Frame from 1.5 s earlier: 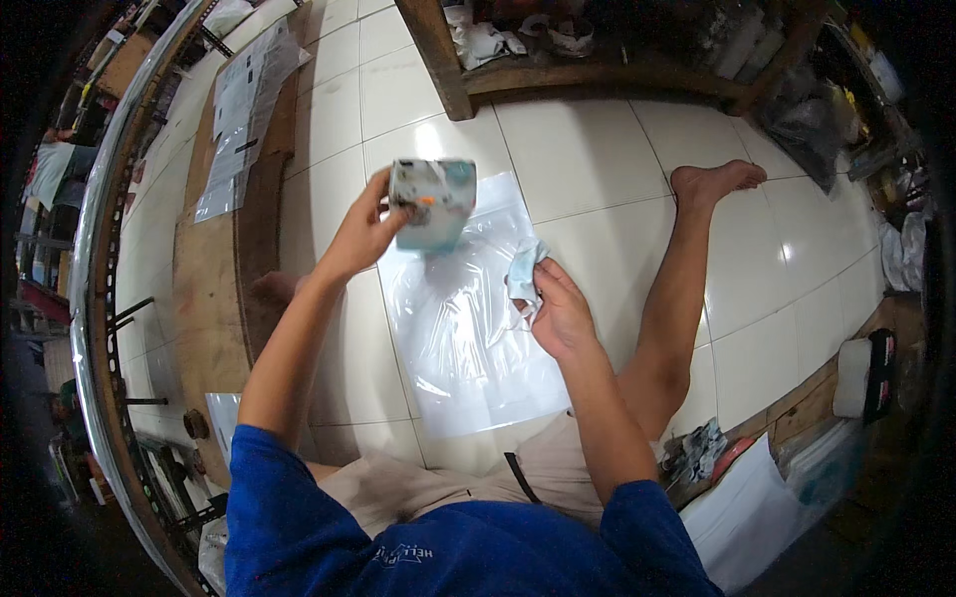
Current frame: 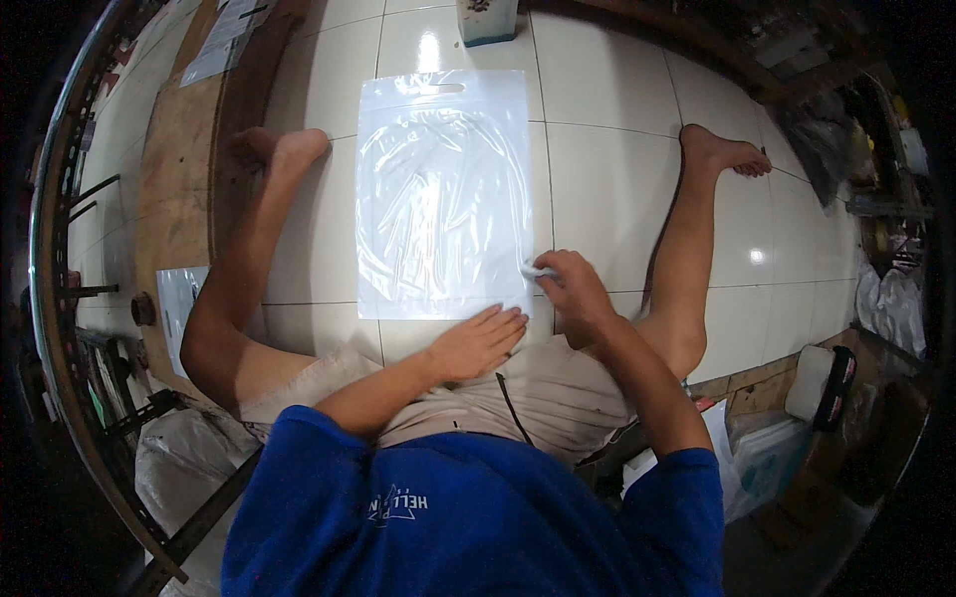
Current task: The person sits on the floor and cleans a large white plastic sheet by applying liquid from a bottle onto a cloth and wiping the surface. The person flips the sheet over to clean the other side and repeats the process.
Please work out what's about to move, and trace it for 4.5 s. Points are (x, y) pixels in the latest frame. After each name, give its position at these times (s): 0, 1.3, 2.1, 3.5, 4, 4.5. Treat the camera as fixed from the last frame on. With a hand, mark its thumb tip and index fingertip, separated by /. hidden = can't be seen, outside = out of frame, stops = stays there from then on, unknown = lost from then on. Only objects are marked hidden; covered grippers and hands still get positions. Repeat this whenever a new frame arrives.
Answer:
small light blue cloth: (536, 272) (516, 250) (525, 130) (491, 293) (473, 114) (460, 137)
left hand: (504, 359)/(521, 323) (523, 366)/(537, 333) (521, 366)/(535, 341) stops
right hand: (541, 278)/(539, 265) (527, 264)/(514, 254) (528, 138)/(521, 134) (504, 306)/(494, 302) (482, 125)/(476, 124) (473, 155)/(465, 152)

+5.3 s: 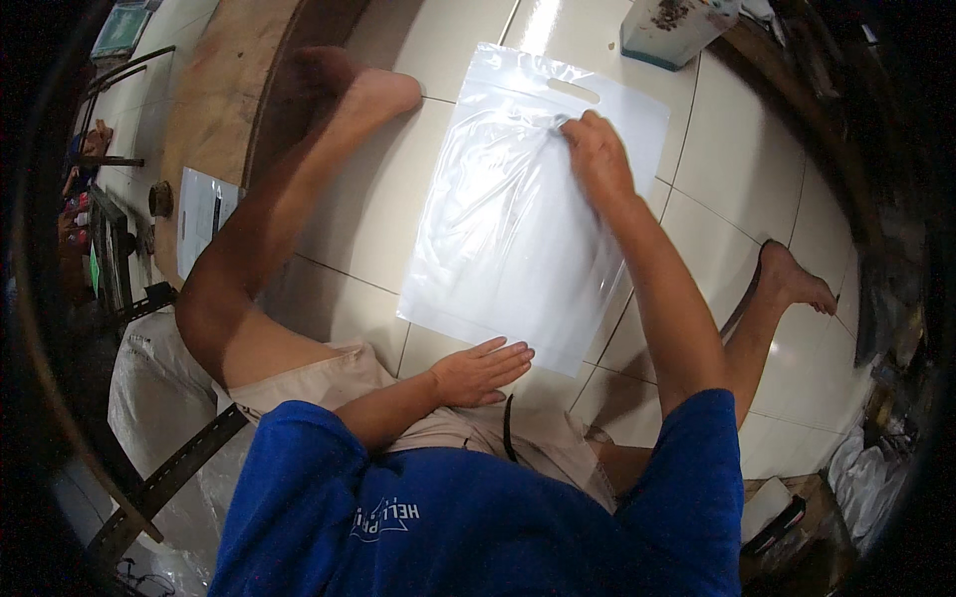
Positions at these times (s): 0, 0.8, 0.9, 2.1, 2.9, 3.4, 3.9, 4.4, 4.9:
small light blue cloth: (563, 124) (556, 120) (547, 135) (524, 119) (510, 108) (452, 292) (491, 192) (491, 141) (416, 298)
left hand: (501, 400)/(526, 364) (506, 399)/(529, 362) (506, 399)/(529, 362) (505, 401)/(532, 367) (510, 401)/(536, 366) (460, 394)/(462, 352) (442, 371)/(429, 322) (438, 376)/(432, 325) (438, 376)/(432, 332)
right hand: (571, 144)/(565, 137) (558, 139)/(557, 135) (551, 151)/(550, 147) (532, 137)/(524, 129) (521, 117)/(515, 113) (470, 306)/(459, 294) (495, 213)/(491, 206) (498, 157)/(494, 151) (431, 318)/(420, 307)

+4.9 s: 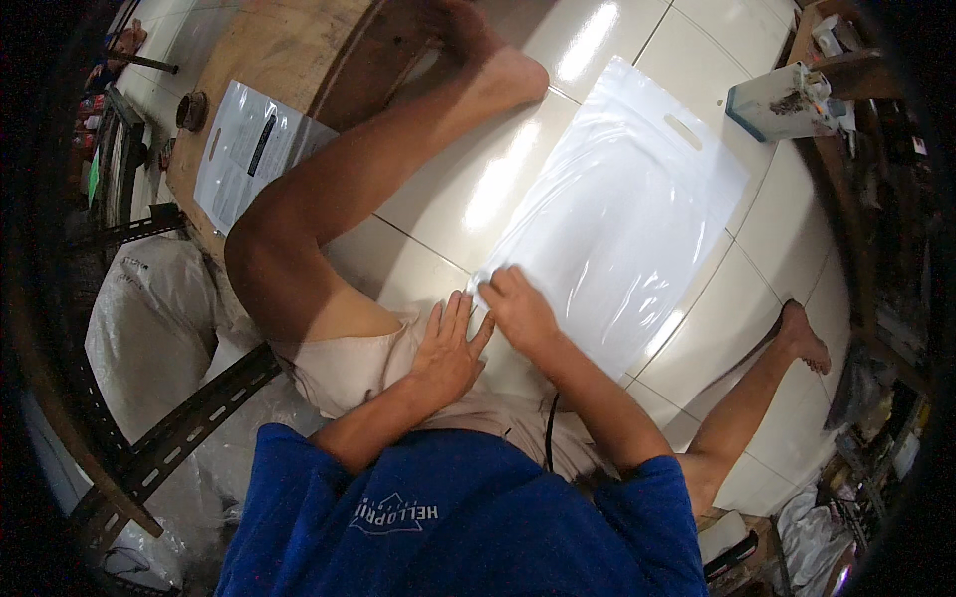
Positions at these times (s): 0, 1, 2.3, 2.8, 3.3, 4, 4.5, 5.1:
small light blue cloth: (482, 281) (575, 123) (583, 105) (731, 200) (709, 165) (595, 99) (753, 240) (731, 315)
plain white plastic bag: (609, 221) (609, 221) (609, 221) (609, 221) (609, 221) (609, 221) (607, 213) (629, 203)
left hand: (482, 363)/(487, 317) (477, 361)/(488, 315) (546, 135)/(585, 88) (549, 135)/(585, 86) (542, 137)/(582, 87) (538, 135)/(577, 88) (580, 96)/(588, 55) (594, 81)/(591, 75)
right hand: (494, 305)/(485, 291) (584, 136)/(582, 130) (587, 120)/(586, 114) (730, 205)/(728, 201) (708, 177)/(705, 169) (599, 121)/(596, 110) (755, 248)/(752, 244) (745, 325)/(741, 305)

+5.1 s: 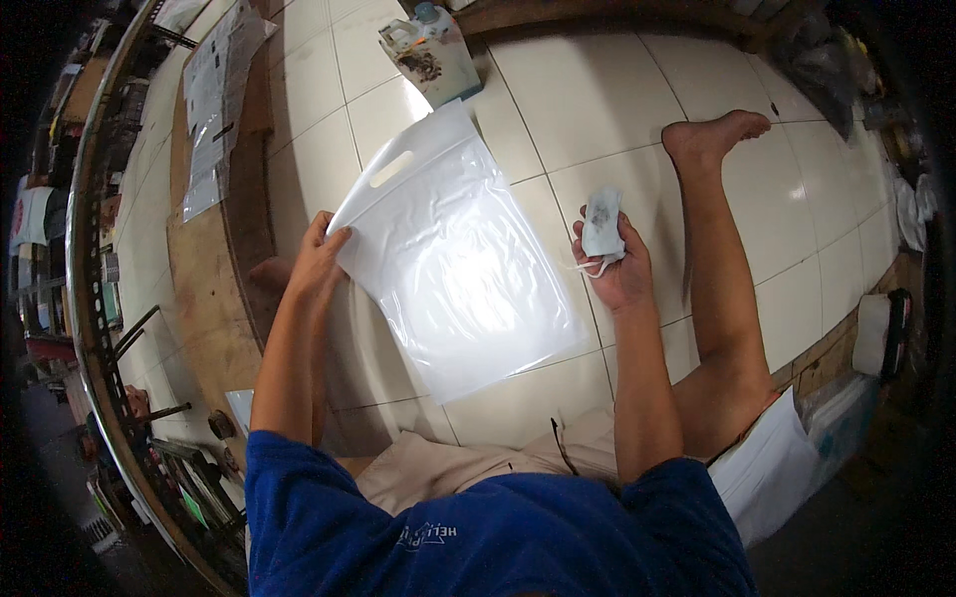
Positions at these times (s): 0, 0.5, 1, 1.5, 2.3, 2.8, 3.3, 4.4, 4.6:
small light blue cloth: (602, 225) (538, 369) stops
plain white plastic bag: (456, 257) (265, 301) (529, 360) (782, 368) (870, 319) (821, 415) (831, 510) hidden hidden
left hand: (349, 230)/(348, 226) (240, 353)/(223, 331) (444, 449)/(420, 284) (753, 328)/(744, 171) (541, 252)/(523, 203) (549, 295)/(554, 255) (302, 296)/(297, 279) (241, 212)/(238, 215) (238, 198)/(236, 202)
right hand: (619, 217)/(601, 208) (518, 311)/(528, 286) (523, 395)/(511, 353) unknown

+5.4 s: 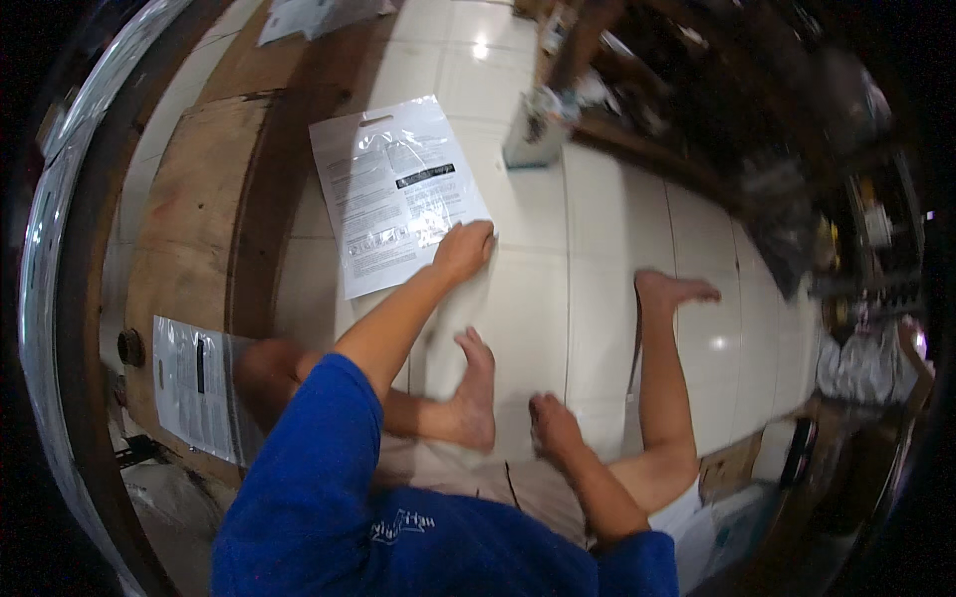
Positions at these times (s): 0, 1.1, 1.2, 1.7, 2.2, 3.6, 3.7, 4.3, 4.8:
plastic solvent bottle: (539, 128) (539, 128) (539, 128) (539, 128) (539, 128) (539, 128) (537, 126) (477, 296) (465, 312)
small light blue cloth: (535, 425) (570, 360) (576, 358) (596, 364) (583, 367) (568, 341) (574, 338) (548, 317) (522, 342)
white plastic bag with printed text: (397, 194) (454, 313) (454, 312) (491, 311) (489, 299) (482, 297) stops
left hand: (487, 241)/(484, 240) (513, 420)/(512, 402) (508, 393)/(505, 372) (525, 355)/(520, 313) (478, 342)/(469, 303) (541, 170)/(498, 128) (543, 148)/(506, 118) (470, 313)/(505, 261) (486, 331)/(528, 294)
right hand: (529, 424)/(536, 406) (563, 367)/(559, 361) (569, 362)/(566, 354) (591, 364)/(592, 367) (572, 367)/(573, 363) (574, 337)/(570, 327) (578, 337)/(576, 326) (551, 319)/(549, 298) (528, 338)/(525, 323)

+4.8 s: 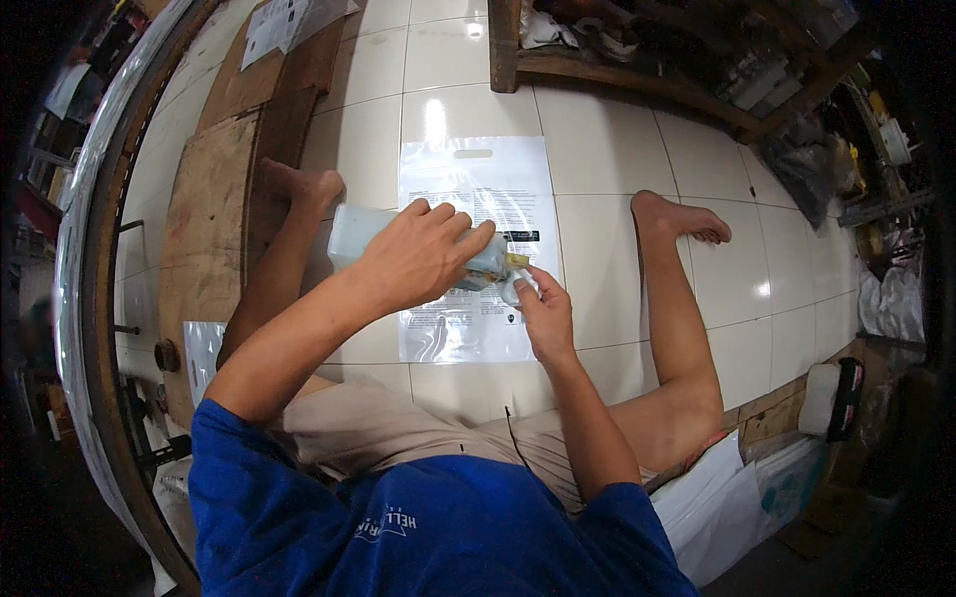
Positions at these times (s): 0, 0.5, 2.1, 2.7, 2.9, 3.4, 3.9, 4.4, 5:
plastic solvent bottle: (418, 245) (422, 223) (428, 198) (433, 204) (478, 175) (497, 80) (508, 82) stops
small light blue cloth: (517, 288) (505, 287) (511, 275) (520, 260) (536, 262) (582, 272) (594, 277) (558, 324) (537, 345)
left hand: (455, 269)/(489, 224) (483, 259)/(502, 233) (484, 238)/(502, 223) (465, 220)/(492, 187) (469, 178)/(480, 133) (482, 82)/(472, 61) (523, 297)/(530, 273) (543, 398)/(550, 359) (542, 405)/(546, 377)
right hand: (517, 281)/(516, 267) (511, 282)/(503, 264) (523, 268)/(516, 249) (534, 258)/(530, 240) (541, 263)/(544, 244) (581, 272)/(588, 253) (595, 282)/(600, 269) (560, 336)/(558, 316) (546, 354)/(539, 341)

